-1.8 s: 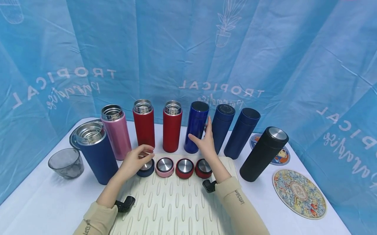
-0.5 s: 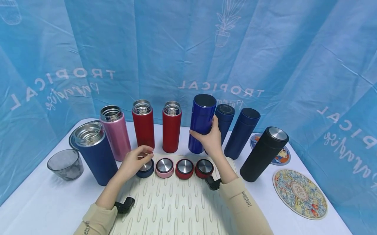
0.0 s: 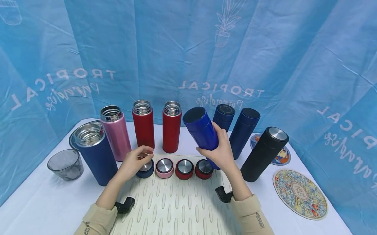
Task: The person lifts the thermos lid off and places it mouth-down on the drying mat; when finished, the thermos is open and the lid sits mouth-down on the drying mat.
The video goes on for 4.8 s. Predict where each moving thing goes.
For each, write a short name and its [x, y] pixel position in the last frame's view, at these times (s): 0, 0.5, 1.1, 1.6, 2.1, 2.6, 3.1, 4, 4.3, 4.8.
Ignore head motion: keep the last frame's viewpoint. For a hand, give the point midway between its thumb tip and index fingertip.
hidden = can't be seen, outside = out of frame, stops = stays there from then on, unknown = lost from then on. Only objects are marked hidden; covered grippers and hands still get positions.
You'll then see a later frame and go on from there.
glossy blue thermos body: [209, 142] [209, 153] [210, 162] [209, 164] stops
glossy blue thermos lid: [196, 119] [182, 143] [176, 157] [173, 160] [172, 161] stops
left hand: [150, 152] [150, 153] [155, 148] [172, 158] [171, 159] [171, 156] [170, 153] [170, 158] [170, 156] [168, 153]
right hand: [200, 134] [197, 150] [192, 160] [191, 163] stops

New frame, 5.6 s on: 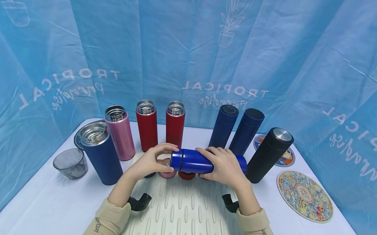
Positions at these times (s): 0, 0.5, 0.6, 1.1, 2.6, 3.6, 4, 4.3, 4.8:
glossy blue thermos lid: [176, 160] [175, 160] [175, 160] [176, 160] [173, 161] [174, 158] [175, 157] [174, 157] [169, 151]
left hand: [173, 158] [172, 153] [172, 153] [172, 156] [170, 151] [171, 152] [172, 155] [172, 156] [167, 149]
right hand: [194, 162] [193, 163] [193, 163] [194, 163] [192, 163] [194, 161] [194, 160] [194, 160] [200, 154]

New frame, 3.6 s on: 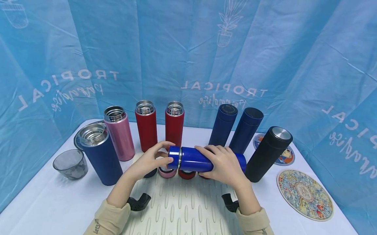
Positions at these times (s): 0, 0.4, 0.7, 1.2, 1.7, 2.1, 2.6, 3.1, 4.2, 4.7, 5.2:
glossy blue thermos body: [212, 161] [213, 160] [212, 161] [213, 155] [210, 142] [201, 132] [197, 132] stops
glossy blue thermos lid: [174, 157] [174, 157] [174, 157] [168, 151] [169, 152] [169, 152] [171, 153] [171, 153] [146, 182] [143, 189] [143, 189]
left hand: [170, 152] [172, 155] [171, 156] [167, 149] [167, 150] [168, 150] [168, 151] [169, 151] [146, 182] [144, 190] [144, 191]
right hand: [193, 160] [194, 160] [193, 160] [199, 153] [202, 140] [197, 127] [193, 125] [191, 124] [191, 126] [191, 126] [194, 124]

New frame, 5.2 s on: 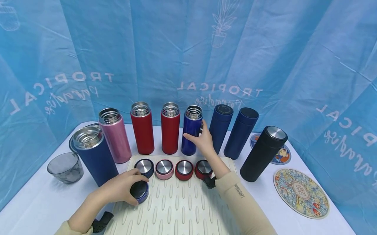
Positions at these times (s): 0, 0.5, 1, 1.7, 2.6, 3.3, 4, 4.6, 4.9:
matte navy thermos body: [218, 133] [218, 133] [218, 133] [218, 134] [219, 138] [215, 149] [217, 154] [215, 157] [214, 158]
matte navy thermos lid: [223, 112] [223, 112] [223, 112] [223, 113] [215, 115] [186, 142] [180, 151] [180, 156] [178, 158]
left hand: [140, 193] [141, 193] [141, 193] [141, 194] [141, 194] [141, 192] [163, 155] [176, 158] [175, 159]
right hand: [190, 125] [206, 126] [218, 126] [215, 125] [210, 128] [198, 146] [195, 152] [193, 156] [192, 158]

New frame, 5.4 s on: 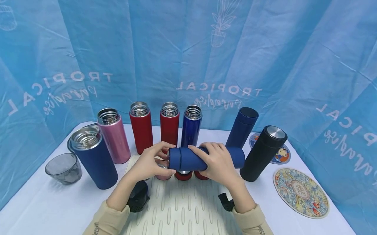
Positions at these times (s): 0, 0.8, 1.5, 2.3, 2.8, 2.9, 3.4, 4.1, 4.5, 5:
matte navy thermos lid: [175, 159] [175, 158] [175, 158] [173, 157] [173, 157] [173, 157] [174, 156] [174, 156] [173, 156] [167, 154]
left hand: [172, 157] [173, 154] [173, 154] [172, 157] [172, 154] [172, 153] [172, 153] [171, 152] [170, 149] [164, 146]

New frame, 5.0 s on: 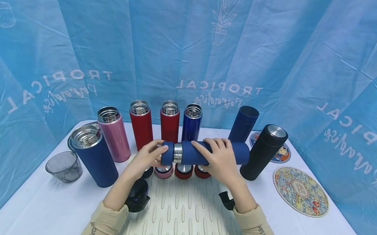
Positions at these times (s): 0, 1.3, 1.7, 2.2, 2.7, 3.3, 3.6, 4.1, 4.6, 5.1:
matte navy thermos body: [213, 153] [215, 133] stops
matte navy thermos lid: [167, 153] [168, 155] [168, 154] [172, 161] [166, 181] [162, 191] stops
left hand: [164, 145] [165, 146] [166, 147] [171, 157] [166, 180] [163, 190] stops
right hand: [191, 153] [215, 123] [214, 122] unknown

